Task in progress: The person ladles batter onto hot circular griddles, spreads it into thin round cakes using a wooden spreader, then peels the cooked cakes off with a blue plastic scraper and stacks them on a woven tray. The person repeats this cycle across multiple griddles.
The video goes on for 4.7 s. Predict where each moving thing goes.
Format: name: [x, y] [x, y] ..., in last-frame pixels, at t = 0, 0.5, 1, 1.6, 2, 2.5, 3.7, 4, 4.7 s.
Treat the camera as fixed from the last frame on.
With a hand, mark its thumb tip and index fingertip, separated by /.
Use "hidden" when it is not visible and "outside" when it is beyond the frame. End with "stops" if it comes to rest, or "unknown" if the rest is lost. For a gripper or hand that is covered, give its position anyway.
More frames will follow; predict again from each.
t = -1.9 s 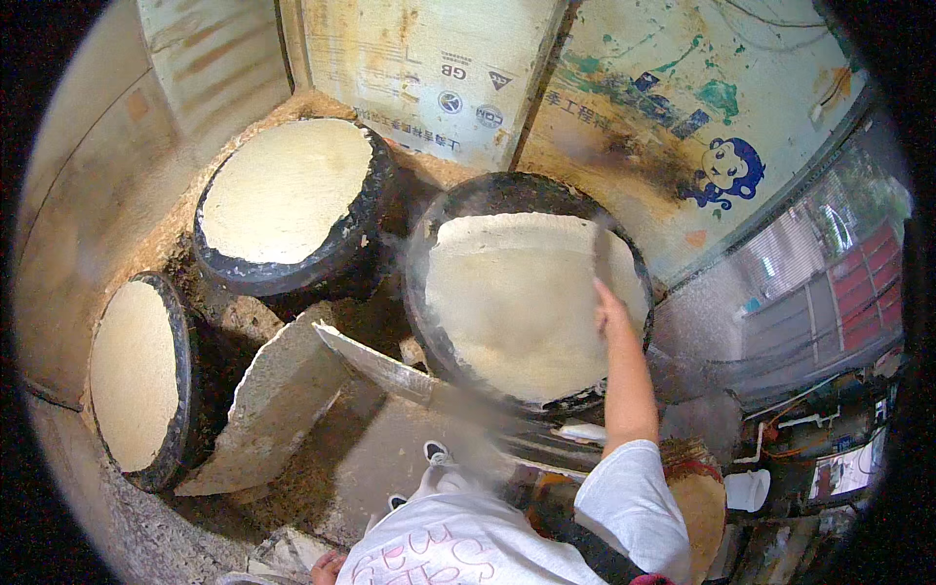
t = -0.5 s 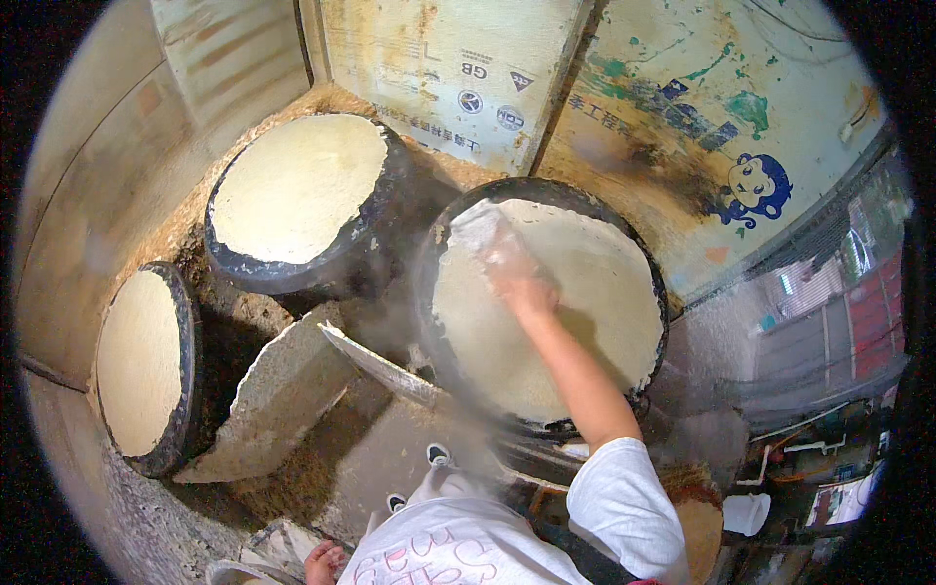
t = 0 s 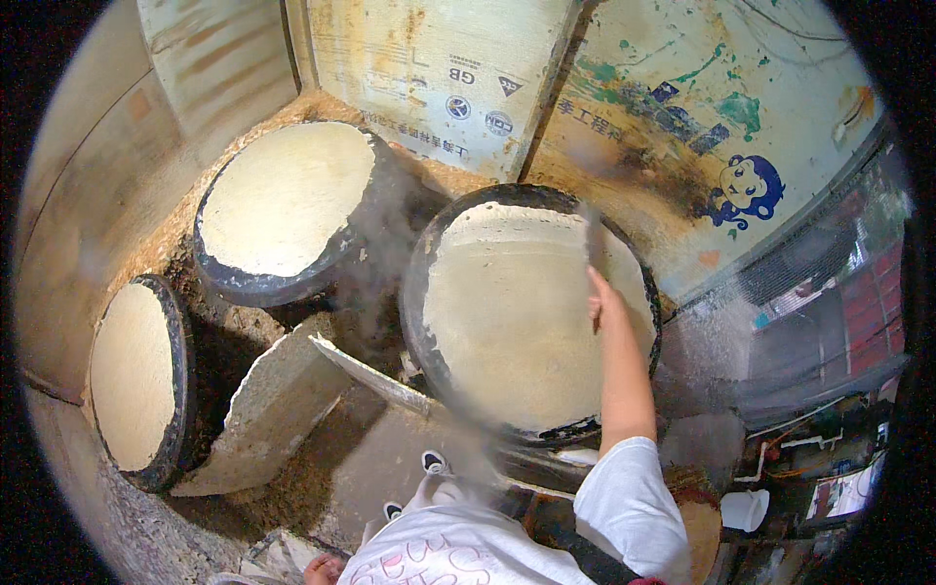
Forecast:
wooden batter spreader: [595, 249] [546, 233] [535, 223] [601, 244] [655, 276] [431, 224] outside outside hidden
left hand: [328, 565]/[325, 556] [325, 565]/[320, 556] [328, 566]/[322, 557] [333, 566]/[329, 556] [327, 555]/[324, 545] outside/[337, 584] outside outside [336, 580]/[327, 569]
right hand: [591, 270]/[589, 288] [540, 270]/[555, 268] [546, 260]/[553, 275] [592, 272]/[612, 263] [648, 302]/[661, 303] [478, 248]/[483, 227] [354, 577]/[321, 564] outside [560, 538]/[582, 525]

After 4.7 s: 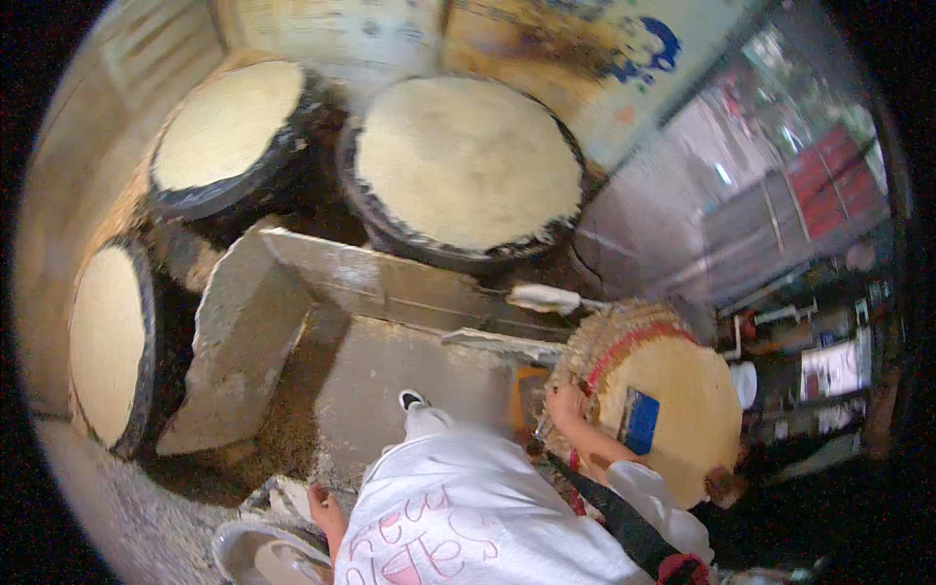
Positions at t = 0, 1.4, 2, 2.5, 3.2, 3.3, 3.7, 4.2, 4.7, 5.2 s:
thin metal rod: [551, 407] [322, 214] [343, 124] [334, 143] [336, 210] [379, 234] [577, 343] [582, 360] [566, 381] hidden
left hand: [330, 495]/[318, 484] [271, 483]/[271, 479] [263, 462]/[268, 461] [274, 470]/[281, 473] [295, 464]/[293, 458] [290, 466]/[289, 460] [269, 460]/[269, 455] [302, 426]/[303, 424] [311, 444]/[311, 446] [301, 448]/[303, 444]
right hand: [544, 389]/[564, 373] [320, 270]/[323, 245] [328, 129]/[326, 132] [313, 158]/[308, 162] [335, 299]/[340, 290] [367, 324]/[371, 319] [529, 384]/[551, 379] [554, 410]/[571, 396] [611, 428]/[648, 427] [646, 411]/[672, 403]

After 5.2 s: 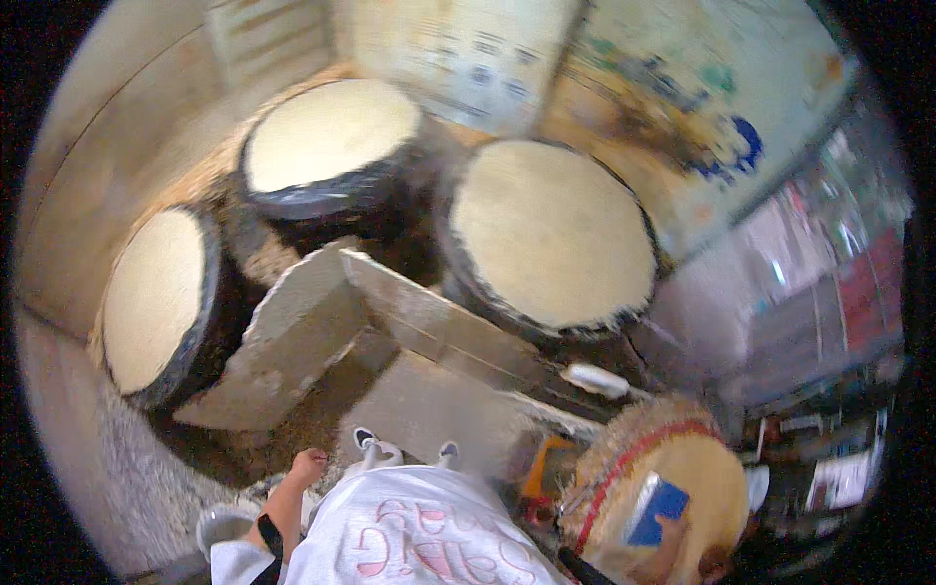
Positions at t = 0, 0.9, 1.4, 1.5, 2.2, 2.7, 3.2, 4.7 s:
blue plastic scraper: [657, 510] [350, 327] [327, 227] [289, 237] [199, 252] [194, 297] [159, 390] [218, 266]
left hand: [322, 460]/[325, 456] [304, 474]/[305, 470] [307, 488]/[309, 489] [313, 486]/[315, 488] [362, 485]/[367, 486] [382, 491]/[382, 489] [381, 491]/[379, 491] [349, 513]/[354, 512]
right hand: [661, 500]/[686, 497] [392, 323]/[395, 312] [350, 231]/[358, 225] [317, 246]/[321, 239] [238, 257]/[226, 247] [238, 277]/[216, 289] [192, 376]/[175, 377] [240, 258]/[244, 253]

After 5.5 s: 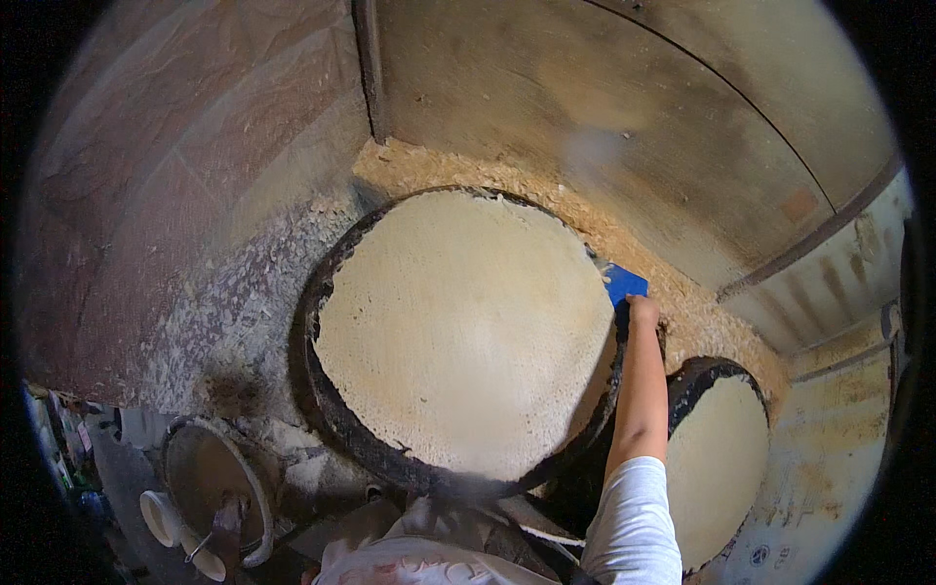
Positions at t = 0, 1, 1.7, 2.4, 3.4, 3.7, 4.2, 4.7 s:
blue plastic scraper: [624, 285] [492, 178] [319, 341] [454, 533] [391, 426] [473, 453] [483, 436] [348, 395]
large thin round pancake: [464, 333] [464, 333] [464, 333] [464, 333] [460, 311] [457, 311] stops
left hand: [325, 540]/[323, 540] [338, 571]/[337, 574] outside [334, 473]/[338, 466] [456, 428]/[457, 428] [457, 427]/[457, 426] [460, 430]/[461, 428] [461, 416]/[460, 413]
right hand: [628, 298]/[632, 303] [509, 180]/[513, 165] [325, 324]/[296, 320] [469, 542]/[478, 529] [424, 464]/[422, 446] [500, 468]/[480, 444] [500, 440]/[490, 419] [374, 403]/[382, 383]

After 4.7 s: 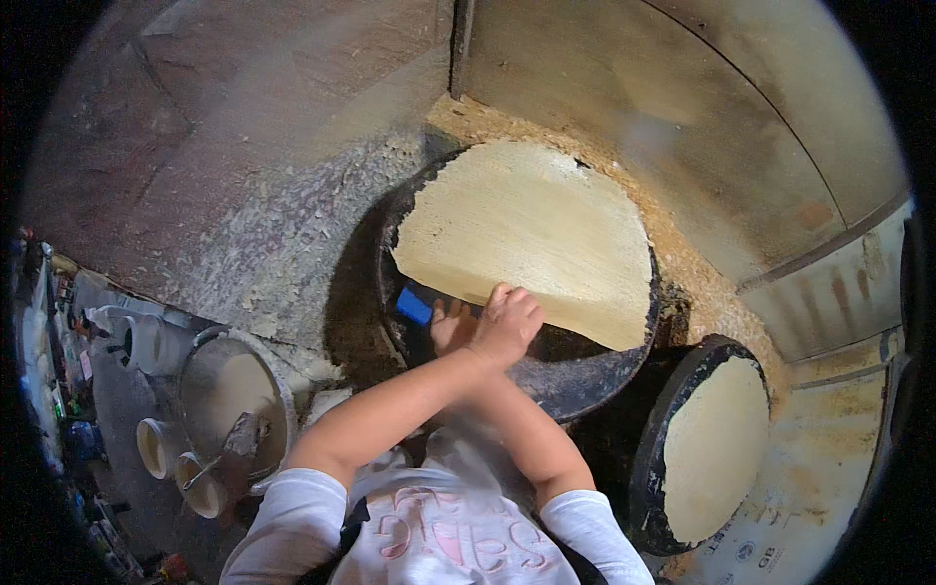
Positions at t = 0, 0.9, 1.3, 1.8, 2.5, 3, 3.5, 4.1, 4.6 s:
blue plastic scraper: [415, 307] hidden hidden hidden [571, 271] [522, 233] [474, 449] [411, 573] outside
large thin round pancake: [524, 241] [530, 228] [530, 227] [538, 197] [559, 192] [534, 170] [458, 287] [377, 478] outside
left hand: [536, 322]/[535, 320] [547, 299]/[548, 292] [551, 297]/[552, 292] [560, 244]/[563, 236] [545, 184]/[538, 179] [535, 196]/[534, 191] [366, 374]/[371, 370] [315, 461]/[322, 472] outside
right hand: [440, 317]/[451, 299] [462, 300]/[457, 276] [594, 310]/[600, 286] [462, 264]/[461, 241] [596, 297]/[581, 272] [541, 228]/[538, 222] [485, 477]/[490, 449] outside outside

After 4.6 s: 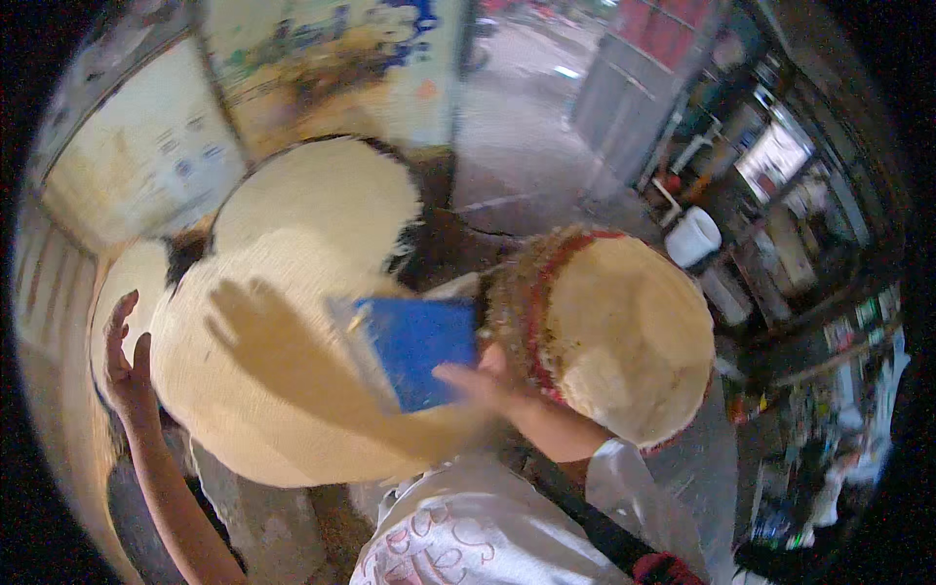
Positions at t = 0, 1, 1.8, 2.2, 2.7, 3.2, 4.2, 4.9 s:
blue plastic scraper: [409, 351] [679, 424] [515, 268] hidden hidden hidden hidden hidden
large thin round pancake: [307, 358] [622, 342] [622, 342] hidden hidden hidden hidden hidden
left hand: [143, 346]/[132, 311] [338, 403]/[343, 395] outside outside outside outside outside outside
right hand: [437, 377]/[432, 354] [687, 422]/[684, 425] [503, 280]/[527, 273] [442, 300]/[440, 282] [434, 577]/[434, 570] [400, 561]/[388, 558] [338, 550]/[336, 566] [367, 552]/[341, 554]

